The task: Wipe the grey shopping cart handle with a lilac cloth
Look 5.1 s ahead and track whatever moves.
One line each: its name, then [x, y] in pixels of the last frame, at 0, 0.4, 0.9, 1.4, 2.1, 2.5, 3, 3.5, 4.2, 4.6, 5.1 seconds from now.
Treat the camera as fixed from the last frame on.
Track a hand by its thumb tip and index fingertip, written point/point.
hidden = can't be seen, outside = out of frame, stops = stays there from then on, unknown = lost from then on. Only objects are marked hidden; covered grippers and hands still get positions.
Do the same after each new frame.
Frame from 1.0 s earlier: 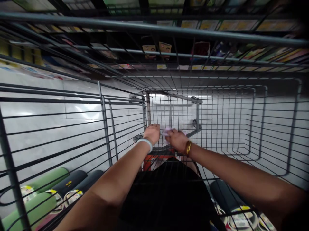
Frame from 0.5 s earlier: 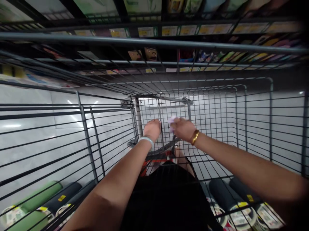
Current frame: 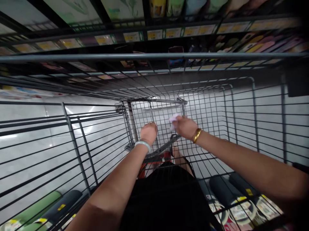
grey wire shopping cart: [150, 125] [152, 126] [154, 127] [155, 127] [152, 129] [153, 131] [153, 131] [136, 142] [136, 142] [135, 144] [137, 145]
lilac cloth: [174, 120] [186, 105] [200, 104] [206, 105] [244, 128] [261, 129] [226, 187] outside outside outside outside
left hand: [156, 126]/[155, 127] [168, 125]/[167, 127] [169, 125]/[167, 127] [179, 127]/[177, 129] [178, 129]/[178, 131] [176, 138]/[173, 133] [187, 183]/[183, 182] outside outside outside outside
right hand: [176, 126]/[173, 122] [186, 112]/[184, 108] [200, 110]/[197, 105] [207, 112]/[204, 107] [214, 139]/[216, 134] [222, 142]/[223, 141] [224, 195]/[222, 192] outside outside outside outside

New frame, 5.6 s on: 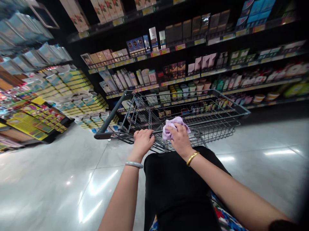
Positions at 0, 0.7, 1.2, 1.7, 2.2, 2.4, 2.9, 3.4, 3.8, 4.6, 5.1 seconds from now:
grey wire shopping cart: [174, 121] [175, 120] [175, 118] [174, 117] [172, 116] [169, 116] [167, 115] [166, 116] [167, 117] [165, 114] [168, 114]
lilac cloth: [174, 127] [165, 144] [165, 141] [176, 143] [185, 137] [185, 141] [191, 129] [196, 132] [203, 130] [195, 122] [218, 122]
left hand: [152, 136]/[154, 132] [151, 130]/[153, 132] [152, 125]/[152, 129] [164, 125]/[165, 123] [179, 130]/[178, 124] [178, 130]/[178, 123] [175, 131]/[178, 123] [175, 133]/[179, 124] [176, 134]/[178, 125] [167, 128]/[170, 122] [167, 127]/[169, 122]
right hand: [174, 136]/[168, 128] [160, 147]/[155, 145] [165, 147]/[160, 145] [178, 147]/[173, 144] [188, 143]/[182, 137] [190, 144]/[184, 140] [193, 134]/[188, 128] [203, 136]/[197, 128] [208, 136]/[203, 129] [203, 125]/[195, 119] [221, 128]/[217, 119]

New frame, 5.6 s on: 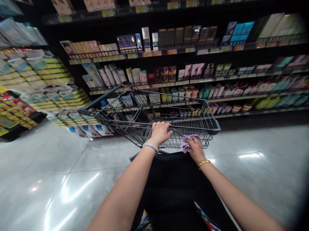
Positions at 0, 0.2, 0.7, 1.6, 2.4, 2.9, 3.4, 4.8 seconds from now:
lilac cloth: [188, 142] [178, 137] [175, 143] [178, 152] [187, 143] [193, 147] [197, 152] [212, 140]
left hand: [172, 131]/[170, 126] [170, 132]/[169, 126] [167, 133]/[167, 127] stops
right hand: [192, 144]/[185, 139] [183, 142]/[176, 138] [175, 148]/[169, 145] [182, 151]/[177, 151] [194, 148]/[187, 145] [199, 150]/[192, 147] [204, 153]/[198, 150] [216, 144]/[216, 138]

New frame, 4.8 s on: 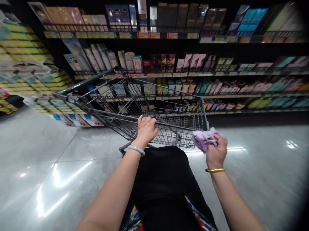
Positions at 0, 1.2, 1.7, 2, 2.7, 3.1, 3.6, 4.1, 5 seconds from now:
grey wire shopping cart: [145, 112] [150, 107] [144, 112] [137, 117] [133, 120] [136, 120] [136, 118] stops
lilac cloth: [204, 139] [201, 127] [186, 135] [181, 137] [171, 145] [167, 157] [171, 156] [176, 150] [179, 147]
left hand: [157, 127]/[157, 123] [175, 130]/[179, 125] [163, 139]/[163, 137] [152, 143]/[149, 146] [154, 168]/[153, 171] [153, 167]/[149, 171] [160, 160]/[157, 162] [159, 160]/[155, 163] [157, 161]/[153, 163]
right hand: [208, 142]/[209, 136] [206, 128]/[200, 121] [194, 137]/[186, 132] [188, 140]/[180, 134] [176, 149]/[172, 143] [167, 161]/[171, 155] [172, 156]/[176, 150] [172, 156]/[175, 149] [179, 145]/[181, 143]

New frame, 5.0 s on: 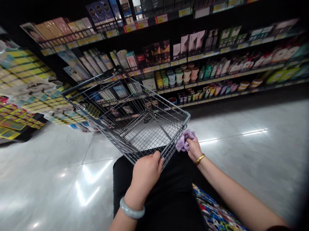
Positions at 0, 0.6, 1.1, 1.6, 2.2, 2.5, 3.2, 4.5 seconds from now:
grey wire shopping cart: [137, 119] [137, 118] [137, 120] [133, 126] [137, 125] [138, 125] [140, 124] [134, 125]
lilac cloth: [184, 141] [177, 151] [166, 143] [175, 135] [173, 143] [172, 138] [172, 148] [155, 153]
left hand: [161, 159]/[157, 161] [161, 160]/[157, 162] [159, 161]/[157, 161] [158, 170]/[157, 173] [158, 174]/[155, 176] [154, 171]/[151, 172] [152, 177]/[148, 179] [137, 178]/[130, 178]
right hand: [184, 140]/[186, 137] [176, 150]/[179, 146] [175, 147]/[169, 146] [180, 134]/[175, 133] [179, 139]/[178, 142] [175, 141]/[171, 141] [176, 151]/[171, 151] [160, 153]/[158, 155]

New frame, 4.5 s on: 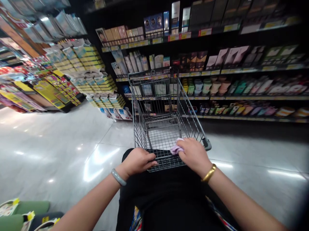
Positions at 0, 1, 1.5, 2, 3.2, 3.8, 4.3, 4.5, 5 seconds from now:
grey wire shopping cart: [162, 119] [152, 116] [149, 115] [145, 117] [150, 116] [157, 115] [160, 114] [162, 116] [167, 115]
lilac cloth: [177, 148] [175, 140] [163, 146] [147, 145] [155, 134] [148, 141] [162, 135] [163, 138] [132, 149]
left hand: [156, 163]/[150, 162] [163, 150]/[164, 145] [153, 148]/[154, 152] [140, 152]/[142, 151] [142, 162]/[140, 165] [140, 157]/[142, 151] [141, 157]/[142, 158] [137, 161]/[138, 162] [126, 156]/[129, 157]
right hand: [182, 149]/[179, 150] [180, 145]/[173, 140] [170, 152]/[161, 148] [150, 147]/[144, 146] [152, 141]/[151, 143] [151, 149]/[144, 145] [161, 142]/[159, 134] [164, 140]/[160, 134] [136, 152]/[132, 148]

